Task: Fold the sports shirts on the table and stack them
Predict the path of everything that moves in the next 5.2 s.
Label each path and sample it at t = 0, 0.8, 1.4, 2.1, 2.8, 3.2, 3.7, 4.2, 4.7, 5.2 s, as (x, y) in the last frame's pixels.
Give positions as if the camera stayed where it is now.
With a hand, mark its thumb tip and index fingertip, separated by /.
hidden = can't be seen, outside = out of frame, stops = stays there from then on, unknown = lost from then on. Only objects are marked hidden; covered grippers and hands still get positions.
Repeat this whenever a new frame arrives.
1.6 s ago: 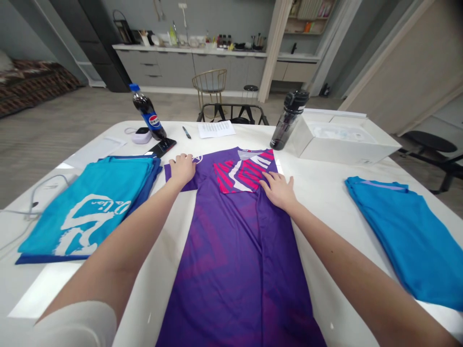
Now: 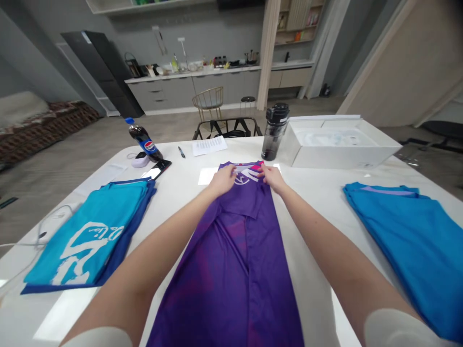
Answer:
purple sports shirt: (237, 253) (241, 245) (239, 273) (237, 280) (246, 278) (243, 283) (242, 275) (243, 277) (242, 284) (242, 255)
left hand: (237, 174)/(239, 170) (220, 163)/(221, 164) (213, 219)/(214, 216) (167, 338)/(172, 328) outside outside outside outside outside (209, 279)/(214, 268)
right hand: (260, 163)/(257, 171) (264, 174)/(266, 174) (238, 210)/(235, 206) (202, 260)/(202, 255) (239, 269)/(240, 260) (227, 305)/(223, 275) (251, 312)/(244, 307) (246, 326)/(243, 320) outside (288, 279)/(284, 273)

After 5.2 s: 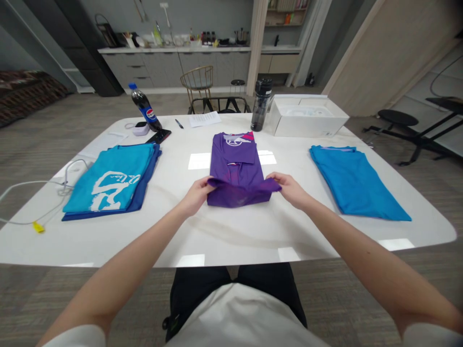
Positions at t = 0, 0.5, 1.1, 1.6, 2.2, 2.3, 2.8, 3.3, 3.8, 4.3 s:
purple sports shirt: (239, 173) (237, 168) (237, 137) (235, 149) (235, 148) (235, 150) (236, 150) (235, 146) (235, 151) (234, 169)
left hand: (218, 186)/(220, 184) (220, 167)/(214, 165) (223, 127)/(222, 126) (218, 132)/(219, 131) (233, 139)/(231, 135) (233, 140)/(229, 136) (234, 143)/(235, 141) (235, 158)/(234, 152) (216, 168)/(209, 160) (208, 192)/(210, 185)
right hand: (267, 182)/(264, 184) (254, 167)/(259, 168) (260, 129)/(264, 131) (250, 132)/(251, 133) (237, 138)/(238, 134) (235, 140)/(238, 136) (238, 146)/(237, 141) (239, 157)/(239, 151) (255, 166)/(260, 163) (263, 190)/(265, 194)

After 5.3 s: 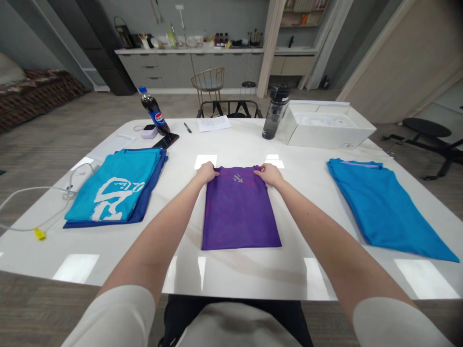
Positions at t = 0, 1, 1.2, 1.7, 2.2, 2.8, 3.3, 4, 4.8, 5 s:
purple sports shirt: (239, 206) (329, 206) (442, 227) (453, 251) (376, 204) (380, 203) stops
turquoise shirt with white print: (117, 184) (117, 184) (117, 184) (117, 184) (117, 184) (117, 184) (117, 184) (120, 181) (220, 194) (237, 203)
left hand: (218, 174)/(213, 168) (289, 155)/(284, 155) (421, 174)/(403, 168) (457, 199)/(437, 200) (343, 161)/(333, 154) (295, 177)/(297, 176) (167, 178)/(172, 171) (156, 192)/(164, 190) (225, 179)/(218, 170) (247, 182)/(241, 171)
right hand: (255, 171)/(259, 171) (433, 190)/(412, 187) outside outside (418, 166)/(433, 159) (320, 177)/(317, 178) (200, 183)/(199, 182) (177, 189)/(178, 185) (250, 235)/(250, 236) (251, 216)/(253, 218)

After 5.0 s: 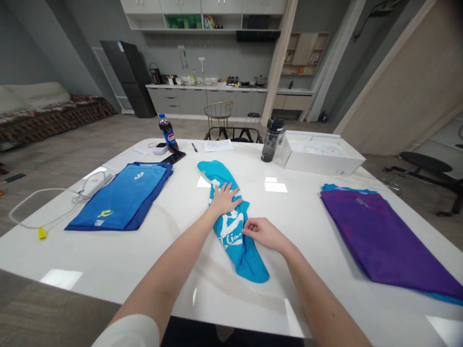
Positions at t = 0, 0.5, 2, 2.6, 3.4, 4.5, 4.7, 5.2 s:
turquoise shirt with white print: (232, 220) (237, 222) (240, 232) (229, 222) (229, 220) (245, 208) stops
left hand: (243, 199)/(239, 189) (240, 190)/(241, 192) (234, 192)/(235, 189) (181, 174)/(183, 169) (200, 174)/(201, 174) (213, 181)/(208, 179) (212, 178)/(209, 178) (208, 177)/(202, 171)
right hand: (243, 233)/(245, 235) (248, 225)/(246, 213) (245, 206)/(246, 204) (224, 192)/(227, 184) (215, 190)/(217, 190) (268, 184)/(274, 181) (279, 178)/(285, 176) (269, 182)/(274, 176)

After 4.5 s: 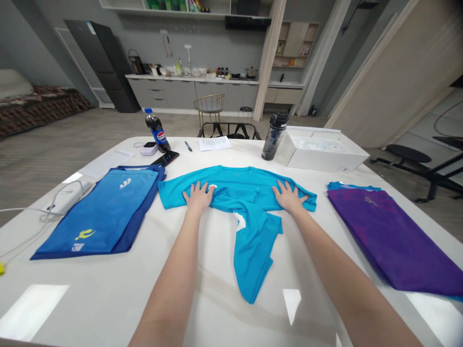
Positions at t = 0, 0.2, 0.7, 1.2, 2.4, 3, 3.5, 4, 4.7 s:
turquoise shirt with white print: (247, 210) (249, 209) (248, 208) (250, 199) (241, 220) (245, 233) (248, 239) (248, 243) (245, 249)
left hand: (214, 185)/(207, 183) (212, 181)/(207, 181) (207, 180)/(199, 173) (209, 170)/(204, 165) (220, 279)/(233, 278) (211, 296)/(207, 293) (204, 283)/(204, 271) (218, 275)/(214, 260) (216, 192)/(212, 181)
right hand: (273, 186)/(278, 181) (284, 178)/(288, 176) (273, 182)/(278, 176) (273, 175)/(277, 169) (246, 283)/(245, 280) (293, 291)/(294, 287) (294, 279)/(292, 265) (295, 261)/(291, 247) (272, 194)/(273, 189)

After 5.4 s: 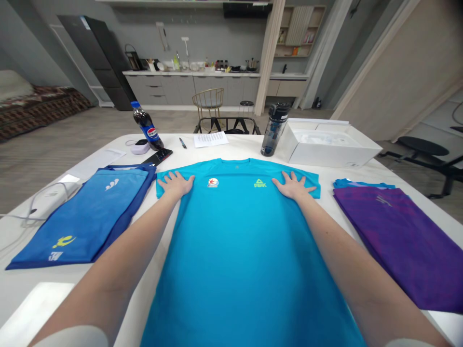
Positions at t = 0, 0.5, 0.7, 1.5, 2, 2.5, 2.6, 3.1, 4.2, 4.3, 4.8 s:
turquoise shirt with white print: (240, 246) (239, 237) (239, 233) (248, 228) (250, 224) (229, 227) (227, 227) (226, 225) (227, 227) (228, 226) (234, 238)
left hand: (194, 174)/(180, 168) (227, 166)/(219, 162) (227, 167)/(219, 161) (255, 157)/(254, 157) (255, 155)/(256, 156) (228, 151)/(229, 158) (225, 155)/(225, 163) (226, 169)/(226, 173) (223, 166)/(224, 162) (229, 167)/(231, 163) (237, 175)/(235, 167)
right hand: (274, 177)/(283, 172) (247, 170)/(253, 165) (251, 169)/(255, 164) (315, 173)/(316, 175) (320, 162)/(320, 169) (235, 149)/(234, 153) (245, 156)/(241, 155) (246, 155)/(242, 154) (258, 154)/(257, 151) (254, 157)/(255, 155) (253, 173)/(256, 166)

